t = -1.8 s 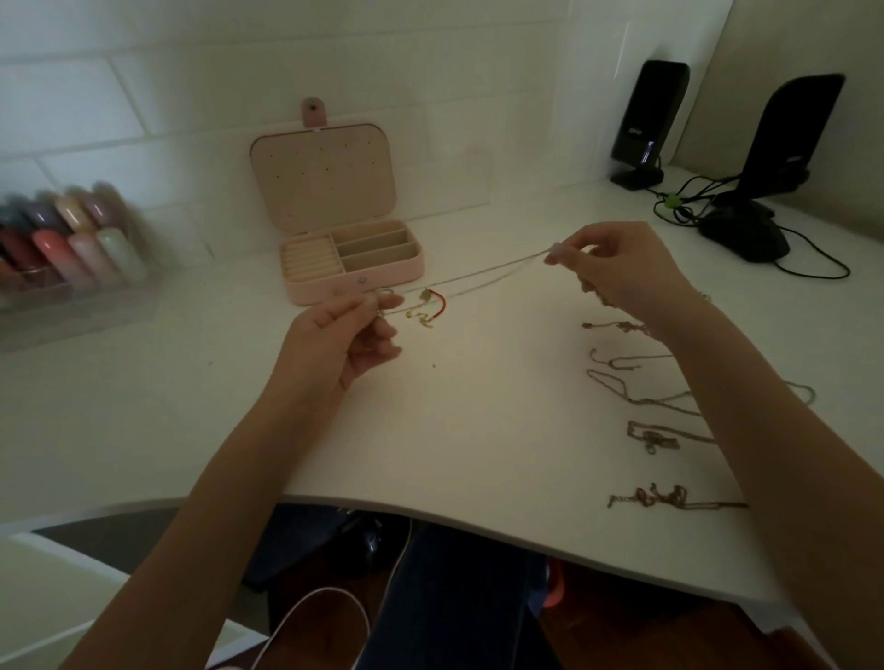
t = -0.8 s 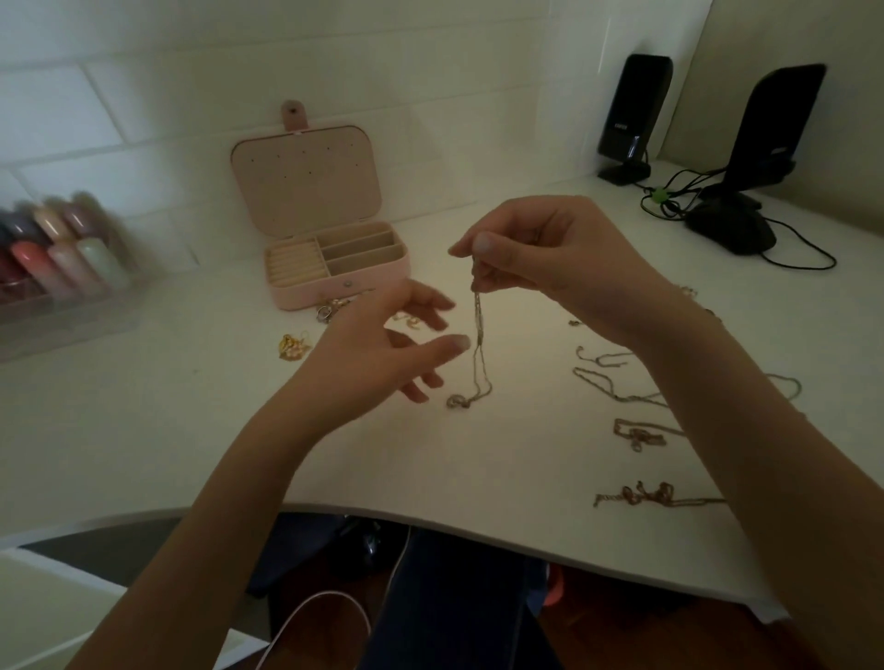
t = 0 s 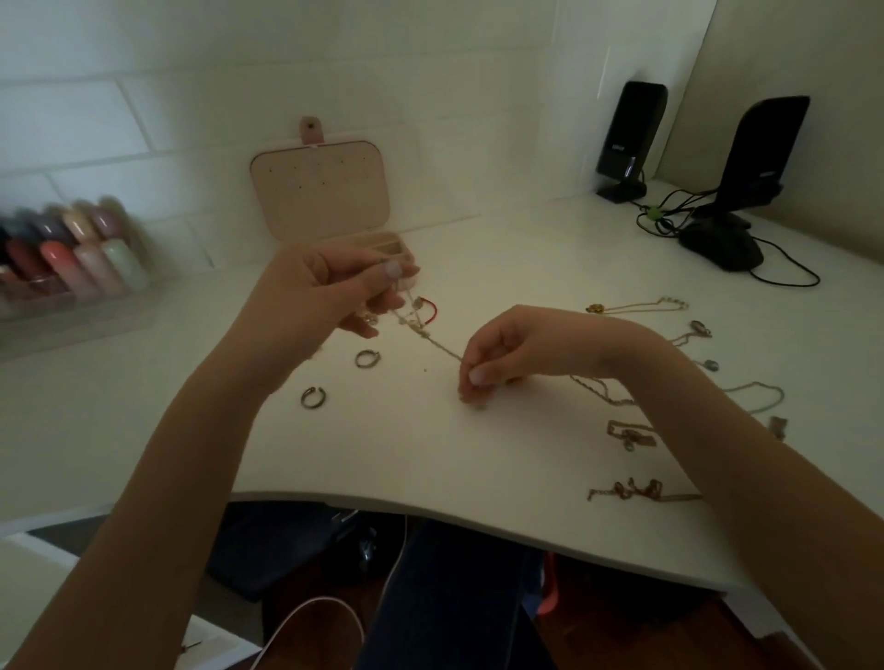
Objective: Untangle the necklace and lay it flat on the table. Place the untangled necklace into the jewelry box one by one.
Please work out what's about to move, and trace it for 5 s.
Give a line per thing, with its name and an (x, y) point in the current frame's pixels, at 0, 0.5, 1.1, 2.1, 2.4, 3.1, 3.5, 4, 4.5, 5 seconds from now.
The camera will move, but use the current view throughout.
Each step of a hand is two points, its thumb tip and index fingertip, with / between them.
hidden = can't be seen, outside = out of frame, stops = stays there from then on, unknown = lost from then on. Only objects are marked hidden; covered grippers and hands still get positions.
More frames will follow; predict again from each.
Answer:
pink jewelry box: (327, 210) (327, 210) (327, 210) (327, 210) (327, 210) (351, 218) (447, 215) (464, 224) (469, 228) (474, 231)
heart pendant necklace: (435, 343) (457, 452) stops
left hand: (396, 268)/(413, 264) (434, 400)/(447, 401) (429, 431)/(438, 417) (364, 347)/(371, 336) (291, 267)/(275, 247) (308, 202)/(309, 216) (398, 200)/(402, 214) (419, 207)/(419, 223) (421, 207)/(422, 225) (427, 209)/(426, 229)
right hand: (471, 384)/(461, 389) (496, 430)/(481, 430) (505, 453)/(490, 445) (484, 388)/(481, 384) (426, 289)/(420, 273) (423, 266)/(426, 265) (513, 291)/(517, 280) (511, 287)/(530, 278) (493, 285)/(499, 240) (499, 255)/(502, 260)

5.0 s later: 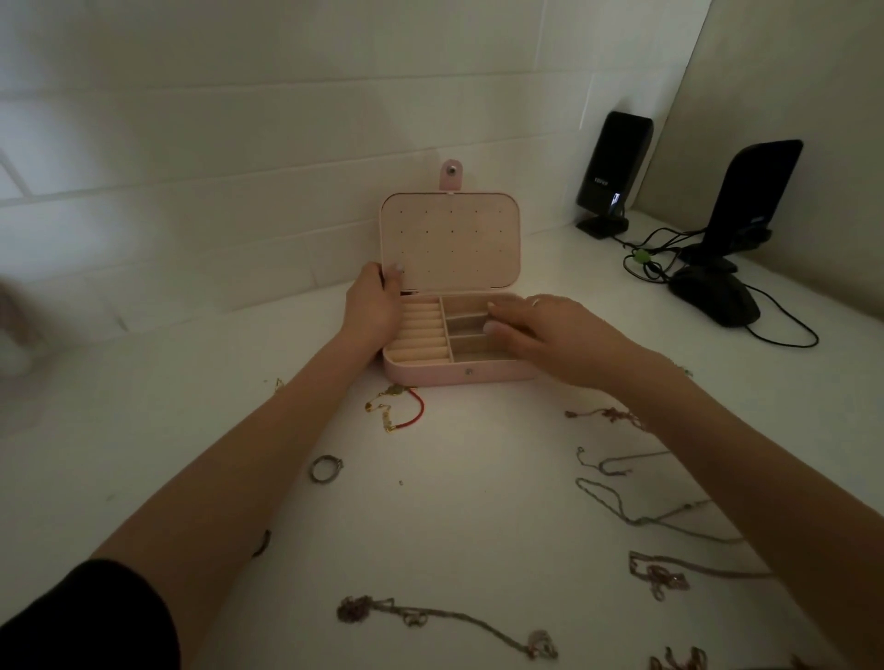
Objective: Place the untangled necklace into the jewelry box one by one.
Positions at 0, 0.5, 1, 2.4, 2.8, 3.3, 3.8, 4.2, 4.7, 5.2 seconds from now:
pink jewelry box: (453, 294) (464, 300) (471, 305) (543, 342) stops
short gold necklace: (660, 380) (660, 380) (660, 380) (559, 297) (524, 331) (520, 322) (539, 355) (532, 373) (559, 381) (559, 381)
left hand: (395, 258)/(394, 279) (402, 262)/(400, 283) (408, 266)/(407, 290) (568, 289)/(598, 309) (514, 245)/(529, 258) (450, 270)/(486, 277) (515, 347)/(526, 345) (499, 369)/(503, 374) (529, 342)/(532, 337) (529, 359)/(504, 372)
right hand: (484, 325)/(485, 321) (499, 316)/(490, 315) (579, 346)/(581, 341) (571, 251)/(561, 230) (528, 318)/(493, 349) (580, 321)/(562, 312) (559, 350)/(564, 343) (560, 365)/(556, 364) (567, 349)/(557, 342) (608, 407)/(609, 389)

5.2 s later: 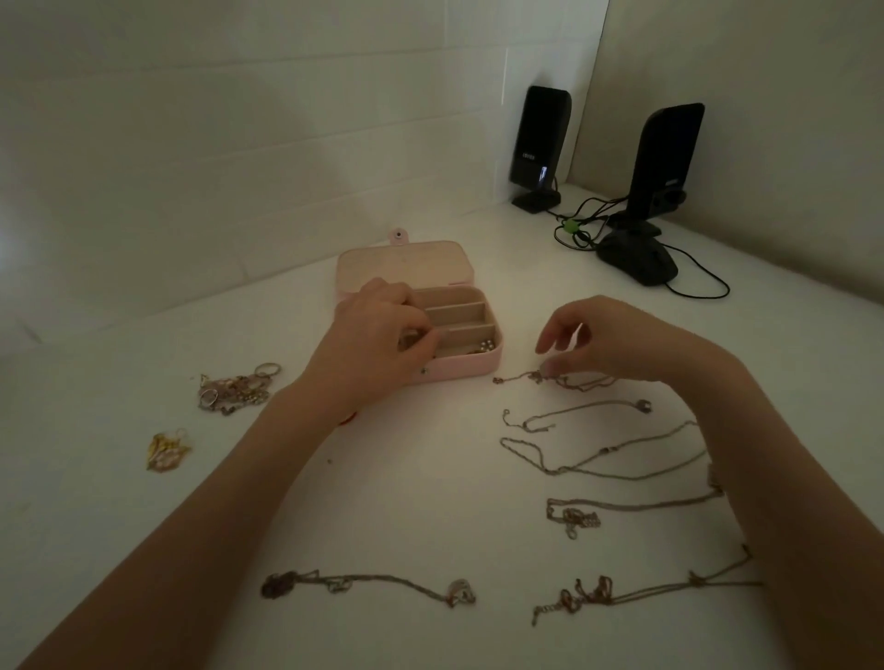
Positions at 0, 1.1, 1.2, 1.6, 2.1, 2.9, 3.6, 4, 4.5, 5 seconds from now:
kinked rose-gold necklace: (555, 380) (566, 381) (565, 381) (554, 379) (525, 295) (463, 263) (446, 264) (456, 281) (461, 305) (456, 305)
left hand: (449, 329)/(432, 345) (496, 353)/(483, 359) (501, 355)/(489, 361) (504, 354)/(497, 354) (527, 296)/(543, 315) (411, 173)/(410, 192) (369, 213)/(361, 230) (417, 246)/(404, 256) (426, 310)/(427, 328) (464, 313)/(461, 310)
right hand: (533, 369)/(534, 352) (607, 336)/(605, 328) (610, 356)/(614, 345) (593, 352)/(598, 346) (536, 265)/(532, 257) (470, 315)/(469, 306) (477, 268)/(478, 260) (486, 279)/(488, 270) (486, 293)/(486, 288) (455, 290)/(456, 283)

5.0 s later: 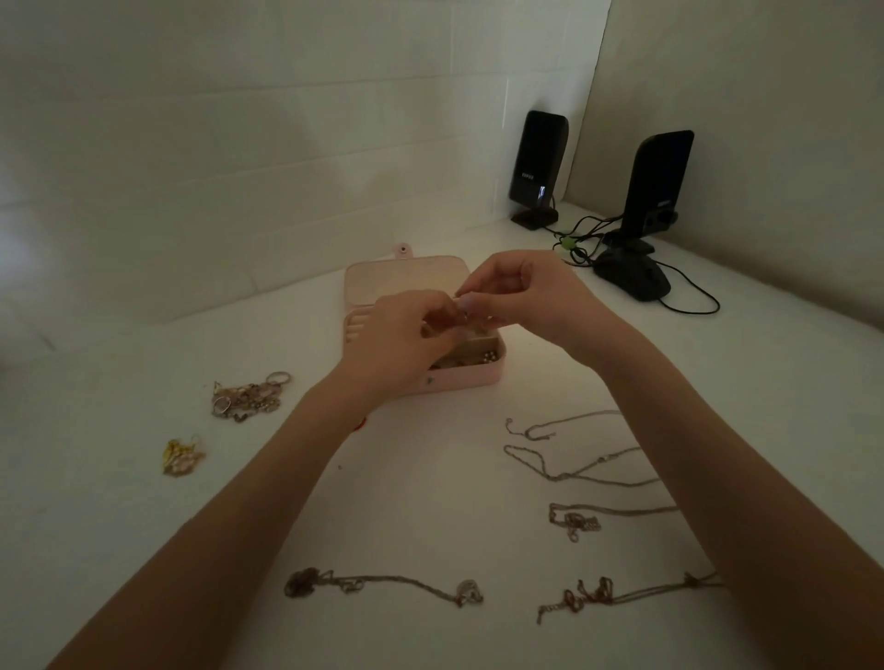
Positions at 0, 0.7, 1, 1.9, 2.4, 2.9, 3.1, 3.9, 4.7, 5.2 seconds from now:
kinked rose-gold necklace: (461, 318) (463, 311) (462, 338) hidden hidden hidden hidden hidden hidden hidden
thin silver pendant necklace: (561, 420) (561, 420) (561, 420) (561, 420) (580, 416) (572, 419) (557, 416) (471, 259) (480, 249) (472, 257)
left hand: (469, 326)/(466, 323) (454, 325)/(443, 303) (440, 345)/(447, 343) (548, 411)/(562, 393) (539, 430)/(542, 423) (523, 430)/(521, 428) (528, 414)/(512, 416) (442, 274)/(462, 274) (429, 280)/(437, 279) (434, 292)/(441, 295)
right hand: (461, 304)/(462, 297) (470, 297)/(474, 291) (475, 331)/(483, 322) (560, 375)/(566, 368) (611, 410)/(627, 406) (615, 403)/(626, 402) (589, 379)/(600, 382) (513, 236)/(511, 227) (513, 179)/(514, 167) (509, 180)/(509, 168)

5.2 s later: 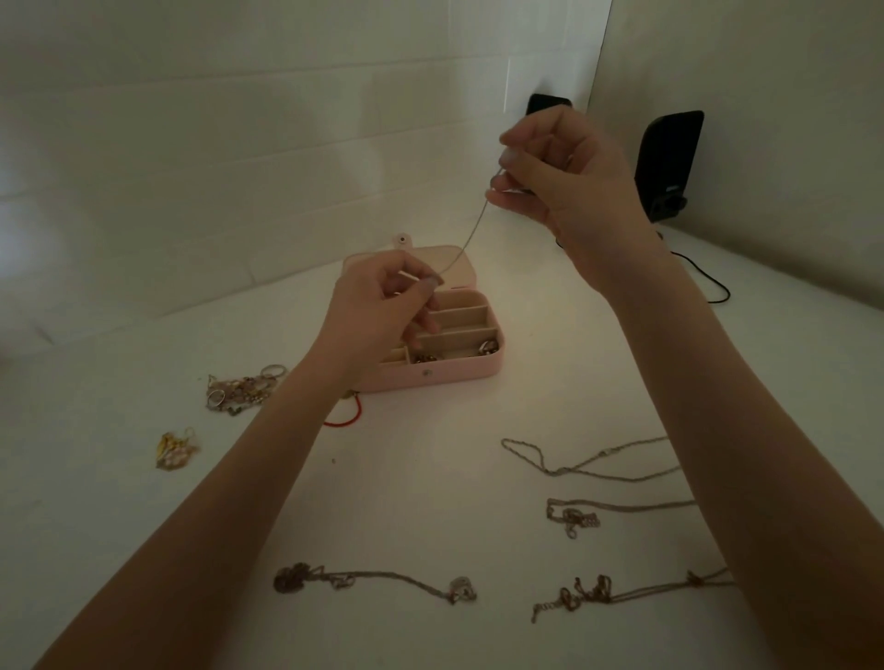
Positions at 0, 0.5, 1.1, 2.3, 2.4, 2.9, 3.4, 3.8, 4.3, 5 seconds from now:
thin silver pendant necklace: (466, 244) (453, 285) (457, 352) hidden hidden hidden hidden hidden hidden hidden
silver loop chain: (591, 461) (591, 461) (591, 461) (608, 469) (603, 468) (597, 470) (570, 446) (565, 400) (512, 357) (471, 272)
left hand: (430, 281)/(436, 285) (458, 298)/(460, 286) (440, 349)/(440, 344) (528, 429)/(520, 429) (527, 425)/(514, 428) (561, 461)/(563, 430) (526, 409)/(515, 411) (486, 334)/(506, 336) (476, 305)/(474, 344) (393, 260)/(378, 280)
right hand: (505, 163)/(504, 150) (438, 263)/(435, 244) (475, 348)/(480, 345) (668, 449)/(668, 432) (663, 444)/(670, 439) (628, 457)/(625, 436) (602, 408)/(606, 416) (587, 360)/(591, 366) (530, 369)/(518, 371) (520, 267)/(513, 270)

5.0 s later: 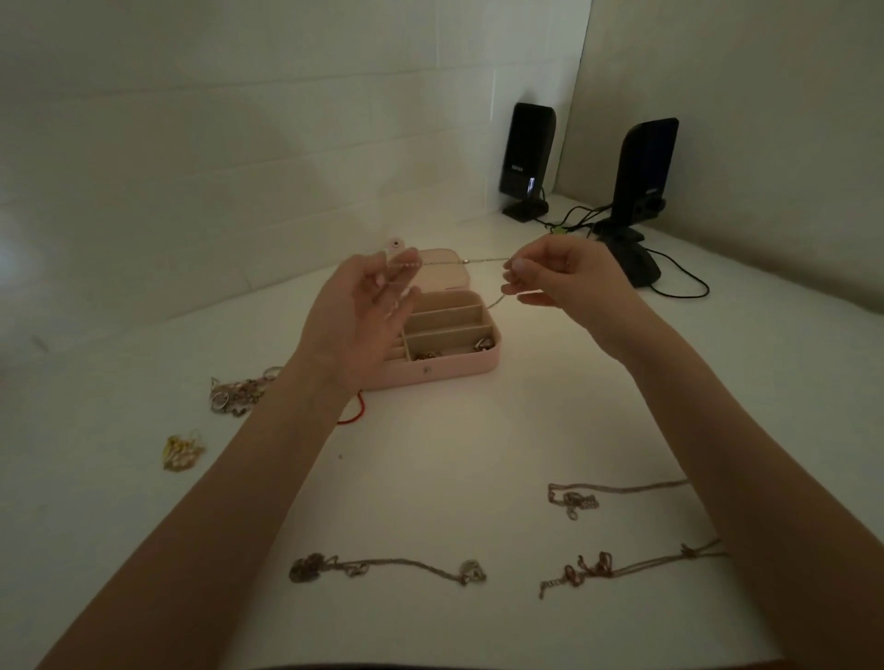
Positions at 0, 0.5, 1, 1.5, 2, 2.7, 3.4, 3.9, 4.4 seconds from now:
silver loop chain: (470, 269) (466, 311) (452, 295) (457, 317) (455, 340) (477, 341) hidden hidden hidden
chain with rectangular pendants: (605, 490) (605, 490) (605, 490) (605, 490) (605, 490) (605, 490) (635, 484) (603, 477) (592, 439)
left hand: (393, 261)/(380, 280) (449, 305)/(458, 316) (453, 314)/(447, 299) (439, 331)/(435, 329) (428, 346)/(431, 341) (455, 348)/(451, 342) (545, 459)/(566, 457) (538, 432)/(546, 425) (531, 426)/(521, 427)
right hand: (514, 266)/(507, 269) (480, 288)/(477, 278) (464, 288)/(462, 275) (484, 306)/(475, 287) (489, 331)/(479, 322) (497, 327)/(493, 318) (655, 415)/(645, 415) (642, 453)/(654, 444) (644, 381)/(652, 395)

